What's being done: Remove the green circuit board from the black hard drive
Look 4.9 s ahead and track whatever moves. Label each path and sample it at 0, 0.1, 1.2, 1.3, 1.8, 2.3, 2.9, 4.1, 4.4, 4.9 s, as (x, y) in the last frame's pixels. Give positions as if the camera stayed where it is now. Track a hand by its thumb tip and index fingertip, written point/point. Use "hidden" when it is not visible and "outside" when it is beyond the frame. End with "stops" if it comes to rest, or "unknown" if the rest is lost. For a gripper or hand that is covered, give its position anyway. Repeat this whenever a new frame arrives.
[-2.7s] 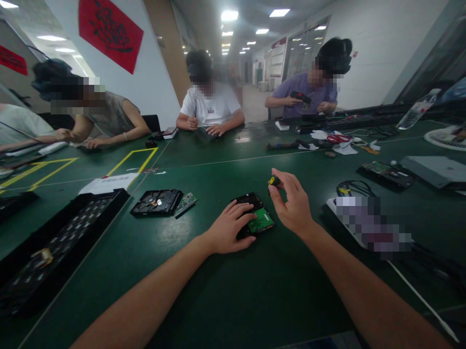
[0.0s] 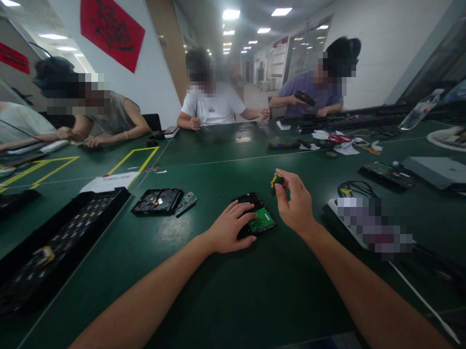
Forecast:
right hand: (279, 185)/(276, 170) (278, 186)/(275, 170) (277, 187)/(275, 169) (275, 188)/(274, 169) (273, 188)/(273, 172) (270, 189)/(275, 169) (269, 192)/(276, 166) stops

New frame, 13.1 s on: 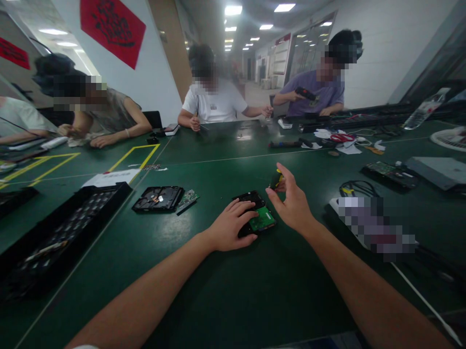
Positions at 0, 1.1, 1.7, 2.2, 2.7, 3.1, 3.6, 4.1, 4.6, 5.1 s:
black and yellow screwdriver: (275, 180) (274, 180) (277, 180) (279, 178) (276, 183) (272, 183) (271, 184) (269, 185) (267, 185) (265, 183)
black hard drive with green circuit board: (254, 213) (254, 213) (255, 213) (256, 225) stops
left hand: (255, 238)/(259, 215) (255, 238)/(259, 216) (260, 246)/(260, 214) (259, 242)/(256, 213) (253, 243)/(252, 209) (257, 239)/(252, 209) (257, 239)/(251, 210) (258, 240)/(251, 210) (257, 240)/(252, 210) (262, 184)/(278, 167)
right hand: (270, 190)/(278, 164) (272, 191)/(276, 165) (273, 190)/(282, 163) (274, 188)/(285, 163) (268, 192)/(277, 169) (265, 193)/(274, 172) (265, 193)/(274, 172) (265, 194)/(271, 173) stops

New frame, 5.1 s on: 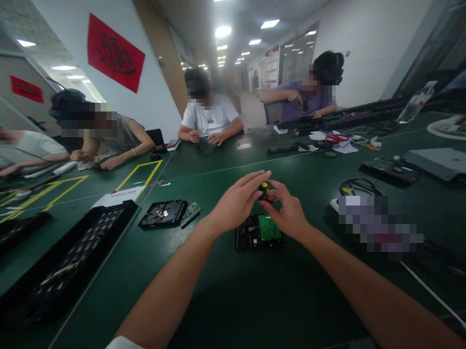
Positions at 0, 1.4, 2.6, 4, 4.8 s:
black and yellow screwdriver: (263, 191) (252, 190) (252, 196) (253, 193) (257, 194)
left hand: (259, 192)/(273, 175) (264, 190)/(264, 184) (261, 183)/(266, 188) (258, 179)/(264, 180) (259, 180)/(265, 184)
right hand: (262, 202)/(266, 181) (268, 213)/(269, 214) stops

